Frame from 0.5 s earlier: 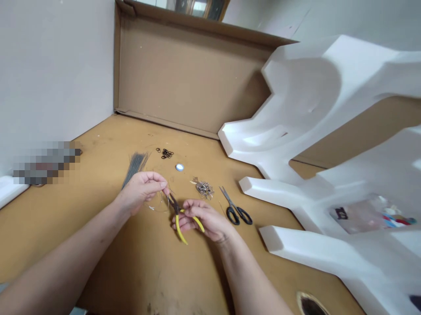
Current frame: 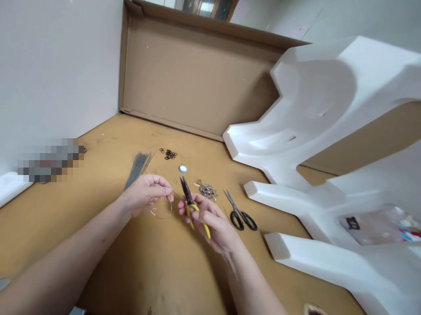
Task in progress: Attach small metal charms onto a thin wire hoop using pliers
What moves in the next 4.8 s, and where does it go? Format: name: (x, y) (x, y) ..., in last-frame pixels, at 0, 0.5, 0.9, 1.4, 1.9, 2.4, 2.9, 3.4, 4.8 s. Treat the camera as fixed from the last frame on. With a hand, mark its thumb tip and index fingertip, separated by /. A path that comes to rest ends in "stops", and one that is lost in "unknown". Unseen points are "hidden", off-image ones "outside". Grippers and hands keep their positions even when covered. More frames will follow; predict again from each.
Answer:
thin wire hoop: (162, 206) (162, 207) (161, 206) (162, 197) (164, 194) (164, 193) (165, 193) (168, 194) (164, 195)
yellow-handled pliers: (191, 205) (187, 206) (188, 206) (188, 205) (188, 208) (187, 208) (188, 208) (187, 204) (181, 207)
right hand: (190, 213)/(186, 201) (183, 209)/(177, 204) (183, 209)/(177, 206) (183, 206)/(180, 205) (183, 208)/(181, 205) (183, 208)/(179, 205) (184, 209)/(179, 208) (182, 202)/(181, 217) (181, 200)/(176, 210)

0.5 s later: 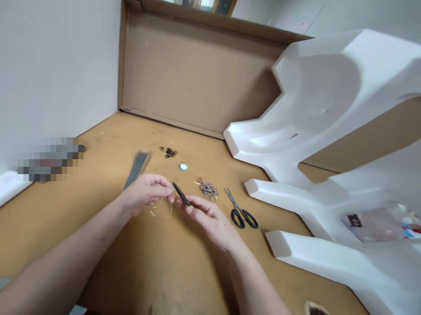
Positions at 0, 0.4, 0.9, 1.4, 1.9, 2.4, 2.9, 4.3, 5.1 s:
thin wire hoop: (162, 206) (161, 205) (163, 196) (164, 193) (165, 192) (165, 192) (168, 192) (165, 194) (165, 196)
left hand: (174, 190)/(171, 192) (174, 189)/(169, 191) (169, 186)/(168, 187) (169, 187)/(167, 190) (170, 190)/(168, 193) (169, 189)/(168, 194) (172, 183)/(171, 189) stops
right hand: (184, 208)/(177, 203) (184, 207)/(178, 205) (184, 204)/(180, 203) (184, 206)/(182, 203) (184, 207)/(180, 204) (185, 207)/(180, 207) (182, 201)/(182, 215) (181, 199)/(176, 209) (184, 198)/(174, 207)

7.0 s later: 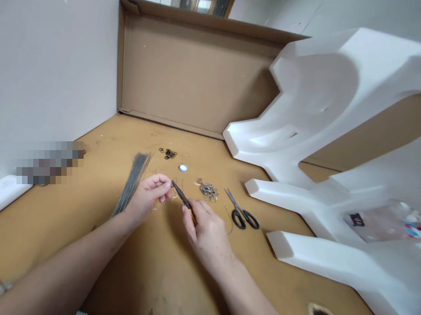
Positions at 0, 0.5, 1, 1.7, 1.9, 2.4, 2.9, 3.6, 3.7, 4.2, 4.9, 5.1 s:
thin wire hoop: (168, 189) (168, 191) (168, 191) (168, 192) (167, 192) (167, 192) (165, 195) (166, 198) (167, 200) (176, 214) (177, 222) (178, 223)
yellow-handled pliers: (189, 206) (189, 207) (189, 207) (184, 207) (183, 207) (182, 211) (184, 208) (192, 216) stops
left hand: (173, 182)/(170, 188) (172, 183)/(169, 188) (173, 183)/(169, 188) (173, 184)/(169, 185) (172, 184)/(168, 186) (173, 184)/(167, 185) (168, 179)/(165, 181) (167, 175)/(161, 182) (168, 177)/(163, 184) (180, 193)/(175, 196) (183, 204)/(176, 203) (183, 205)/(177, 204)
right hand: (186, 207)/(182, 205) (186, 207)/(181, 205) (186, 208)/(180, 205) (182, 207)/(181, 225) (182, 208)/(178, 225) (182, 204)/(177, 221) (186, 201)/(176, 214) (189, 205)/(188, 206) (188, 199)/(184, 201) (182, 207)/(179, 214) (184, 214)/(182, 227) (184, 215)/(184, 229)

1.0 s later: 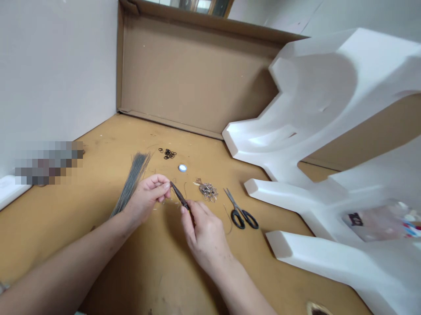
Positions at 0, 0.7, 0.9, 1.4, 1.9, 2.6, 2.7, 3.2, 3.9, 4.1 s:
thin wire hoop: (167, 191) (167, 192) (166, 192) (166, 192) (164, 195) (165, 198) (166, 200) (175, 214) (176, 222) (177, 223)
yellow-handled pliers: (187, 207) (182, 207) (181, 207) (180, 211) (182, 208) (191, 216) stops
left hand: (172, 183)/(168, 188) (171, 184)/(168, 185) (171, 184)/(167, 185) (172, 184)/(166, 185) (167, 179)/(164, 181) (166, 175)/(161, 182) (167, 177)/(162, 184) (179, 193)/(174, 196) (182, 204)/(175, 203) (182, 205)/(176, 204)
right hand: (185, 208)/(179, 205) (181, 207)/(180, 225) (181, 208)/(177, 225) (181, 204)/(175, 221) (185, 201)/(175, 214) (188, 205)/(187, 206) (187, 199)/(183, 201) (181, 207)/(178, 214) (182, 214)/(181, 227) (182, 215)/(183, 229)

